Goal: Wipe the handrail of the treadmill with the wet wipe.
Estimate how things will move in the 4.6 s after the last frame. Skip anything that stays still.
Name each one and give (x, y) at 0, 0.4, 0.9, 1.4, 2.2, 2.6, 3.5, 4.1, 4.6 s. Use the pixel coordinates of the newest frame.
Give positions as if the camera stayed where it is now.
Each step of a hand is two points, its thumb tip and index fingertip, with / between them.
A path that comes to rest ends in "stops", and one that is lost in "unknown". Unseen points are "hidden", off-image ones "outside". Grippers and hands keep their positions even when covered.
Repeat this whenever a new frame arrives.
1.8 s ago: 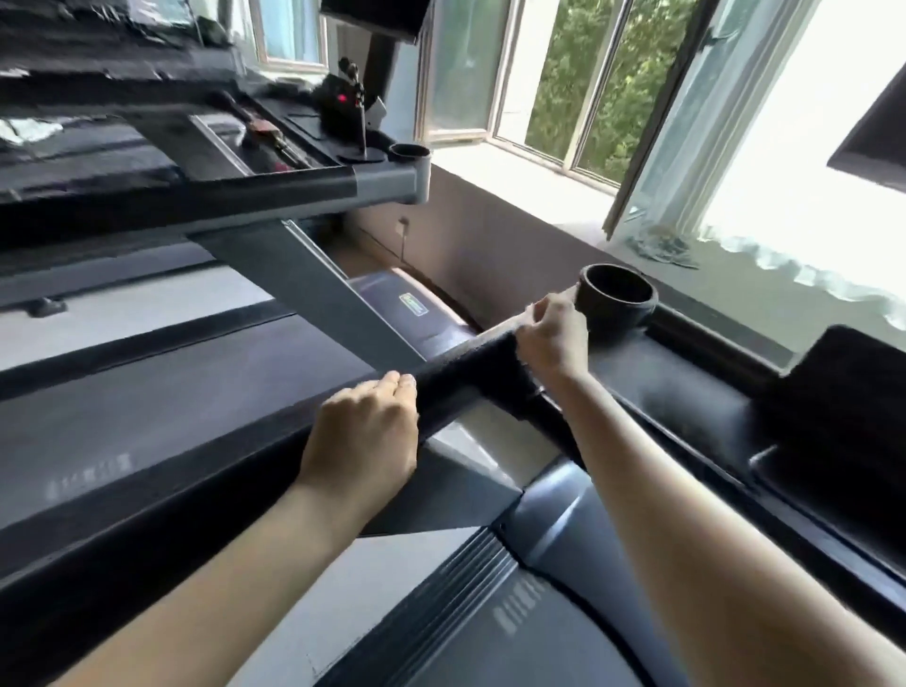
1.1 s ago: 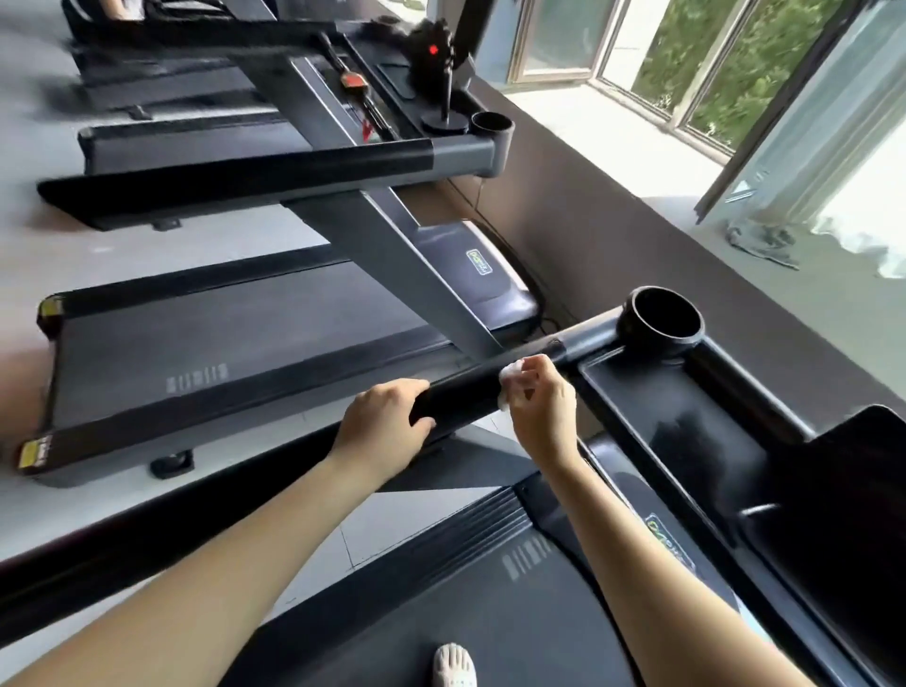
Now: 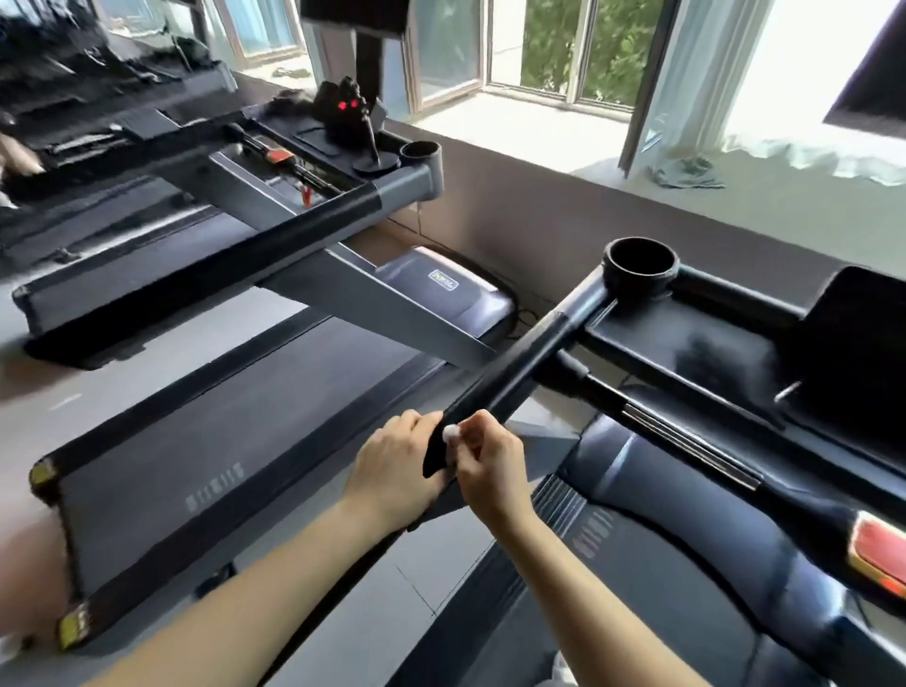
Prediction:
crumpled white wet wipe: (452, 435) (487, 385) (441, 432) (432, 470) (490, 428) (483, 444) (527, 401) (481, 463) (503, 436)
left hand: (451, 454)/(437, 418) (452, 458)/(440, 414) (413, 423)/(434, 422) (420, 426)/(431, 437) (419, 420)/(415, 451) stops
right hand: (453, 428)/(462, 443) (491, 383)/(496, 396) (445, 431)/(449, 442) (433, 471)/(430, 473) (490, 428)/(487, 428) (483, 446)/(487, 438) (522, 423)/(525, 403) (474, 474)/(482, 456) (506, 443)/(509, 439)

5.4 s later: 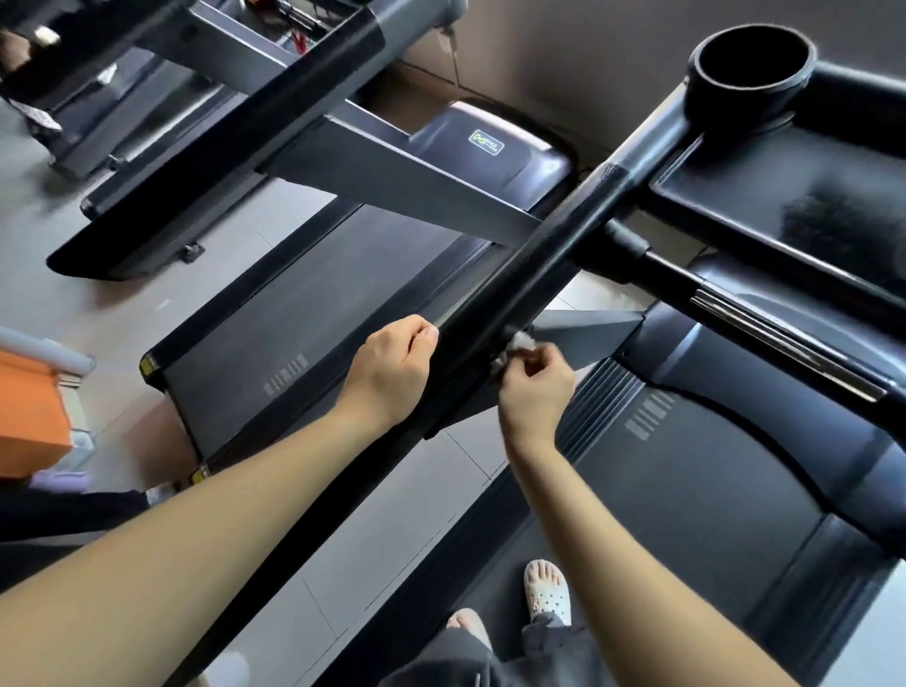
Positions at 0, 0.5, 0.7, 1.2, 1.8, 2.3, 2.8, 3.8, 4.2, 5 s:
crumpled white wet wipe: (515, 346) (489, 378) (509, 357) (499, 366) (469, 396) (440, 429) (424, 442) (461, 377) (425, 365) (454, 380)
left hand: (423, 326)/(431, 350) (421, 323)/(431, 344) (409, 342)/(409, 366) (393, 451)/(373, 396) (393, 448)/(375, 411) (391, 448)/(374, 413) (393, 448)/(373, 410) (389, 448)/(373, 411) (388, 458)/(371, 411) (386, 458)/(371, 410)
right hand: (518, 357)/(511, 362) (493, 384)/(484, 390) (511, 370)/(502, 370) (501, 379)/(491, 378) (469, 406)/(459, 410) (442, 434)/(429, 443) (424, 444)/(416, 455) (460, 381)/(452, 383) (443, 381)/(428, 379) (468, 384)/(455, 390)

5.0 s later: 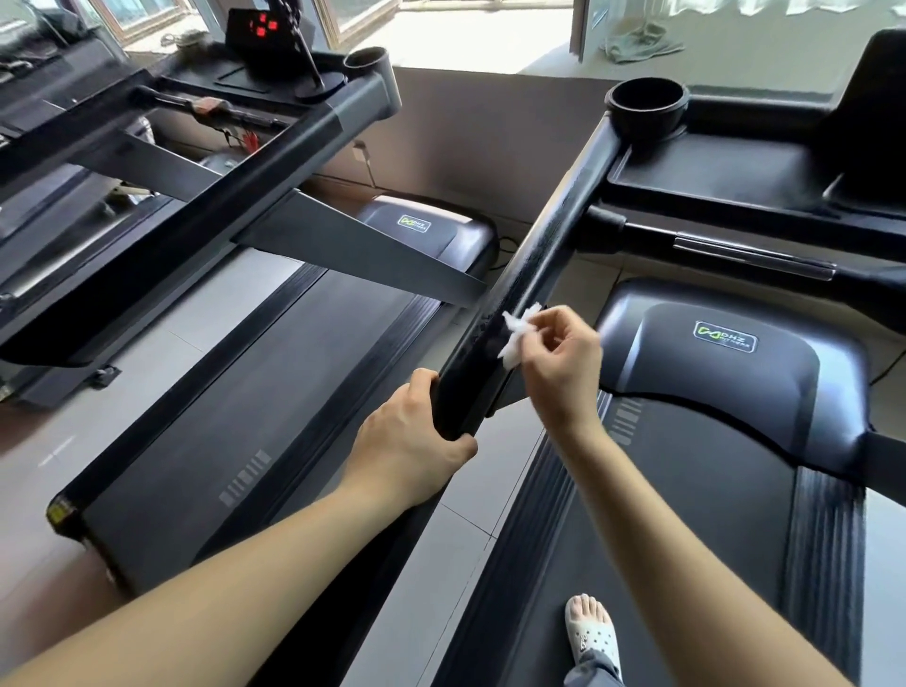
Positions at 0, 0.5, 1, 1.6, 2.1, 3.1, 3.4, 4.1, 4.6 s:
crumpled white wet wipe: (517, 336) (469, 376) (484, 372) (504, 303) (524, 333) (505, 315) (482, 344) (476, 391) (475, 407)
left hand: (469, 426)/(442, 386) (471, 424)/(440, 390) (474, 424)/(441, 391) (468, 427)/(440, 387) (469, 432)/(441, 394) (471, 430)/(445, 394) (472, 426)/(443, 395) (472, 420)/(442, 402) (457, 388)/(443, 401)
right hand: (529, 338)/(523, 342) (463, 382)/(478, 390) (481, 376)/(491, 388) (509, 301)/(513, 308) (535, 328)/(528, 334) (510, 313)/(514, 317) (487, 338)/(500, 347) (474, 400)/(476, 404) (475, 414)/(477, 412)

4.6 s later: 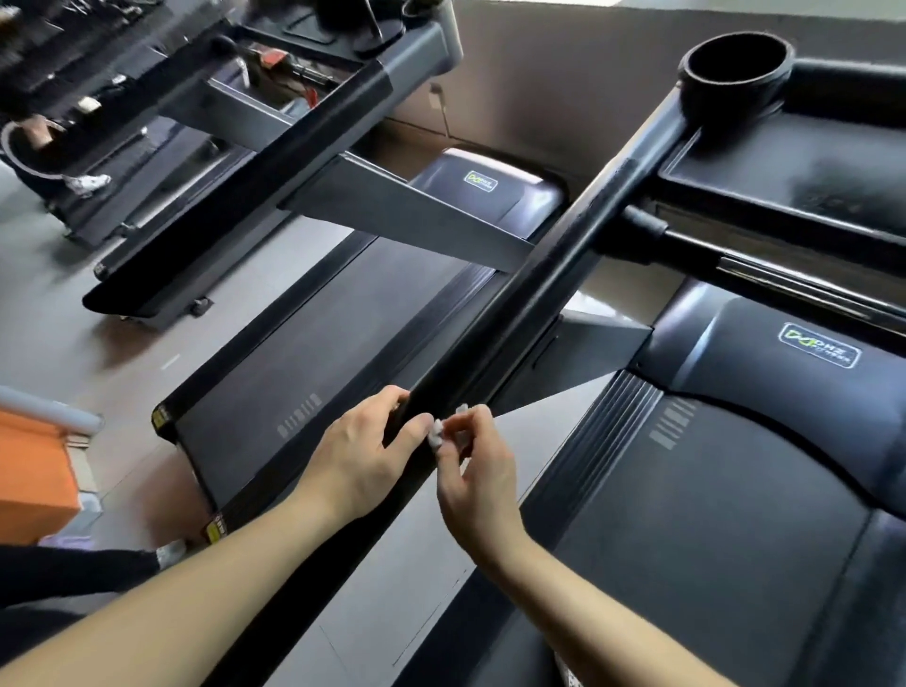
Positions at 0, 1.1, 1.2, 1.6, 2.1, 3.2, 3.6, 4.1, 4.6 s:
crumpled white wet wipe: (444, 428) (492, 401) (511, 377) (470, 428) (467, 436) (377, 547) (393, 535) (387, 532) (368, 496)
left hand: (424, 409)/(417, 415) (429, 410)/(407, 423) (428, 409)/(408, 422) (430, 409)/(411, 418) (430, 406)/(407, 419) (355, 537)/(346, 466) (339, 554)/(331, 512) stops
right hand: (444, 434)/(444, 435) (493, 393)/(491, 396) (512, 370)/(509, 375) (472, 423)/(469, 425) (469, 429)/(463, 433) (381, 556)/(374, 548) (383, 539)/(386, 521) (387, 521)/(382, 527) (365, 493)/(367, 506)

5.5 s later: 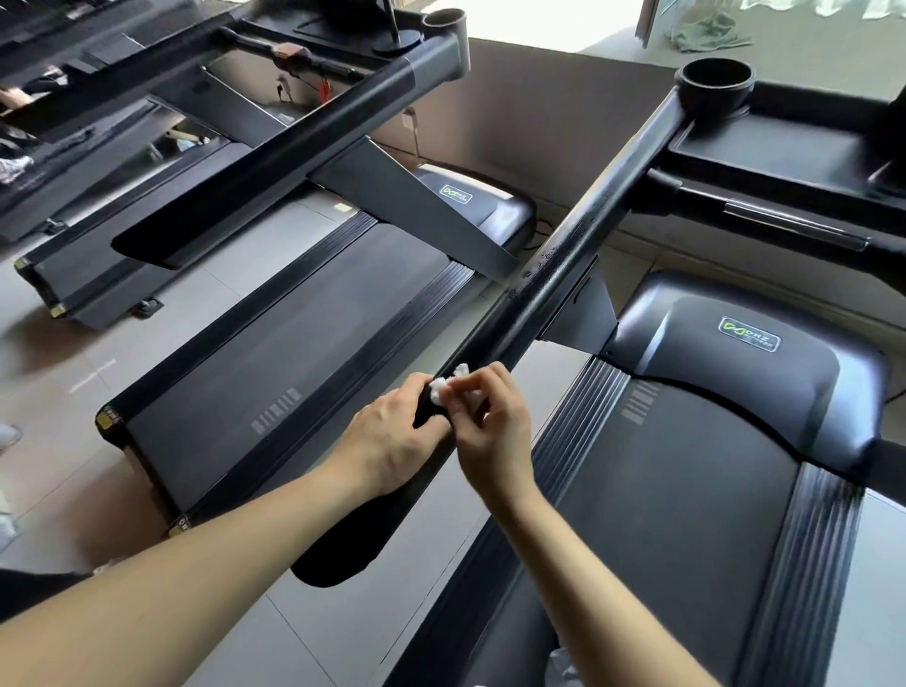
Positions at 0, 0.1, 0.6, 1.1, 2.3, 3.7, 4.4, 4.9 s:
crumpled white wet wipe: (446, 384) (474, 345) (489, 346) (488, 363) (496, 392) (433, 481) (446, 467) (444, 475)
left hand: (443, 411)/(442, 396) (434, 403)/(443, 397) (428, 378)/(440, 397) (430, 379)/(444, 392) (436, 380)/(439, 393) (430, 397)/(425, 414) (402, 451)/(407, 432) (413, 502)/(420, 441)
right hand: (445, 392)/(451, 399) (472, 347)/(479, 355) (488, 349)/(492, 357) (490, 360)/(493, 372) (497, 383)/(493, 396) (440, 489)/(424, 484) (440, 479)/(432, 473) (437, 462)/(440, 477)

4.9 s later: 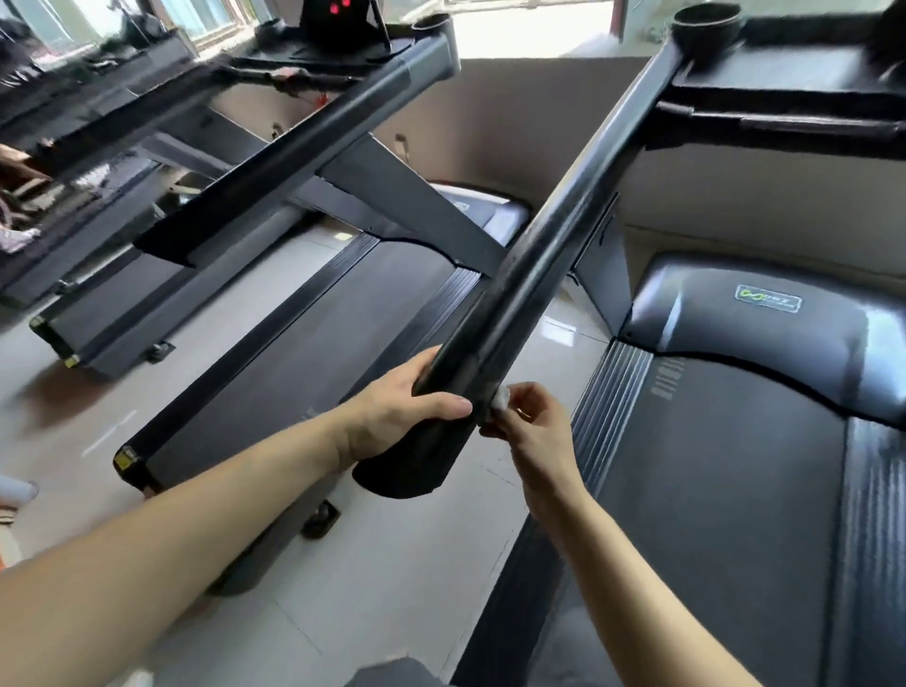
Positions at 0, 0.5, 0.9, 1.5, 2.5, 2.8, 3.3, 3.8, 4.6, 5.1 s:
crumpled white wet wipe: (498, 401) (467, 442) (467, 441) (467, 414) (442, 368) (410, 417) (392, 462) (403, 442) (461, 452) (442, 469)
left hand: (475, 409)/(470, 363) (457, 427)/(477, 413) (451, 366)/(474, 390) (444, 365)/(474, 390) (421, 356)/(454, 390) (415, 358)/(450, 396) (424, 372)/(456, 403) (425, 376)/(462, 403) (429, 371)/(449, 397) (429, 375)/(436, 405)
right hand: (489, 387)/(493, 404) (460, 431)/(460, 442) (462, 433)/(463, 448) (465, 409)/(466, 428) (443, 362)/(442, 380) (420, 421)/(416, 438) (396, 464)/(391, 488) (411, 443)/(405, 460) (459, 445)/(457, 467) (439, 463)/(453, 452)

